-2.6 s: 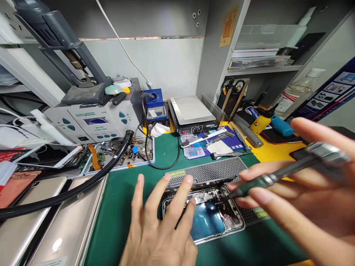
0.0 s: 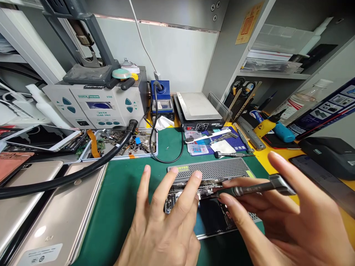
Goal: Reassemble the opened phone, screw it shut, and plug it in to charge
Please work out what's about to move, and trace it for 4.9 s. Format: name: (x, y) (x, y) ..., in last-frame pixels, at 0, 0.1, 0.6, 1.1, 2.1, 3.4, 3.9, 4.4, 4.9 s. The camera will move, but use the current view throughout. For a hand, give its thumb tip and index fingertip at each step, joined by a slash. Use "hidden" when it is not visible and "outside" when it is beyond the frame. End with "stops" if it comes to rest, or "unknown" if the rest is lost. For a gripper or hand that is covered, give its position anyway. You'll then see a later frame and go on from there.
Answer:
silver precision screwdriver with green band: (255, 188) (253, 189) (246, 186) (245, 187) (251, 186) (241, 197) (242, 196) (248, 185) (236, 184)
left hand: (195, 219)/(198, 196) (198, 220)/(199, 197) (200, 226)/(201, 198) (199, 223)/(200, 197) (197, 220)/(201, 195) (201, 219)/(201, 197) stops
right hand: (228, 202)/(269, 155) (229, 198)/(270, 155) (225, 193)/(263, 157) (226, 193)/(262, 158) (228, 191)/(266, 157) (234, 196)/(257, 160) (235, 195)/(260, 160) (228, 197)/(266, 154) (221, 194)/(246, 154)

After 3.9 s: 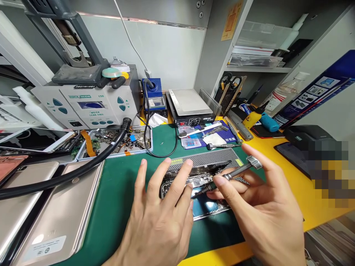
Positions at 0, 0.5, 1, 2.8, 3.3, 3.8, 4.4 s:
silver precision screwdriver with green band: (227, 177) (230, 167) (221, 167) hidden (202, 176) stops
right hand: (220, 176)/(242, 145) (215, 180)/(243, 138) (210, 178)/(227, 140) unknown

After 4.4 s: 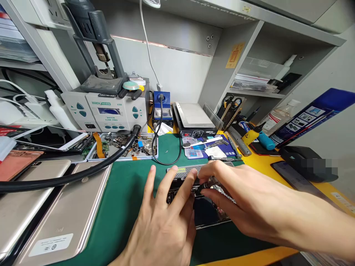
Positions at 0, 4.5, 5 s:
silver precision screwdriver with green band: (207, 184) (202, 142) (214, 151)
black phone screen panel: (197, 182) (204, 186) (203, 202)
left hand: (197, 213)/(198, 191) (165, 196)/(184, 184) (169, 217)/(186, 196)
right hand: (212, 194)/(200, 183) (201, 135)/(201, 141) (213, 145)/(213, 151)

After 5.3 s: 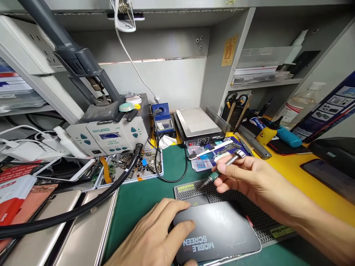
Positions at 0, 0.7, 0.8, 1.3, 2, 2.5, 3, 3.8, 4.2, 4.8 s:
silver precision screwdriver with green band: (221, 171) (217, 173) (217, 172) (221, 166) (227, 162) (229, 168) stops
left hand: (184, 256)/(192, 234) (193, 194)/(201, 201) (194, 194)/(201, 205) (180, 181)/(183, 189) (183, 175)/(183, 177) (196, 188)/(194, 193) (196, 188)/(199, 193) (196, 189)/(196, 192) (196, 189)/(197, 194) (192, 187)/(190, 187)
right hand: (217, 163)/(219, 170) (215, 164)/(216, 172) (215, 164)/(216, 171) (218, 160)/(220, 165) (224, 155)/(226, 160) (231, 162)/(226, 167) (229, 165)/(223, 167) (229, 166)/(224, 167) stops

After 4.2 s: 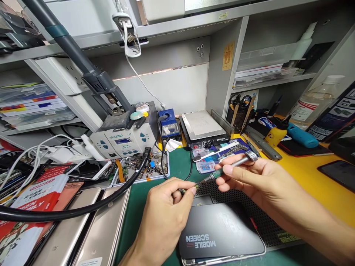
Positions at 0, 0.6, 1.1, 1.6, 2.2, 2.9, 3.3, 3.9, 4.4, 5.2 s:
silver precision screwdriver with green band: (225, 170) (226, 169) (242, 168) (282, 199) (300, 256) (208, 219) (208, 219) (202, 214) (193, 227) (195, 224)
black phone screen panel: (220, 231) (220, 231) (210, 231) (211, 230) (214, 220) (200, 205) (199, 206) (199, 205) (196, 206) (195, 207)
left hand: (197, 188)/(199, 193) (194, 187)/(193, 187) (181, 245)/(194, 218) (185, 236)/(193, 214) (186, 221)/(195, 217) (184, 205)/(185, 221) (183, 205)/(181, 224) (182, 204)/(180, 222) (182, 204)/(176, 223) (180, 203)/(172, 223)
right hand: (225, 166)/(221, 168) (227, 164)/(223, 166) (242, 161)/(240, 150) (294, 190)/(271, 158) (289, 257)/(284, 173) (214, 226)/(203, 184) (214, 223)/(202, 182) (205, 222)/(197, 203) (204, 229)/(209, 236) (206, 237)/(201, 224)

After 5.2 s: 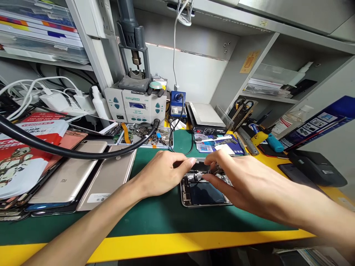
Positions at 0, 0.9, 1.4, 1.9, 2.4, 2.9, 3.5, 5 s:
silver precision screwdriver with green band: (212, 168) hidden hidden hidden (330, 201) (293, 167) (318, 166) (318, 166)
black phone screen panel: (202, 167) (194, 169) (195, 170) (196, 170) (213, 170) (215, 172) (212, 182) (213, 182)
left hand: (196, 159)/(182, 175) (191, 166)/(193, 165) unknown
right hand: (215, 180)/(211, 173) (222, 185)/(213, 172) (223, 186)/(218, 177) (226, 187)/(214, 174) (288, 178)/(272, 170) (278, 174)/(270, 175) (267, 182)/(255, 172) (246, 207)/(226, 171)

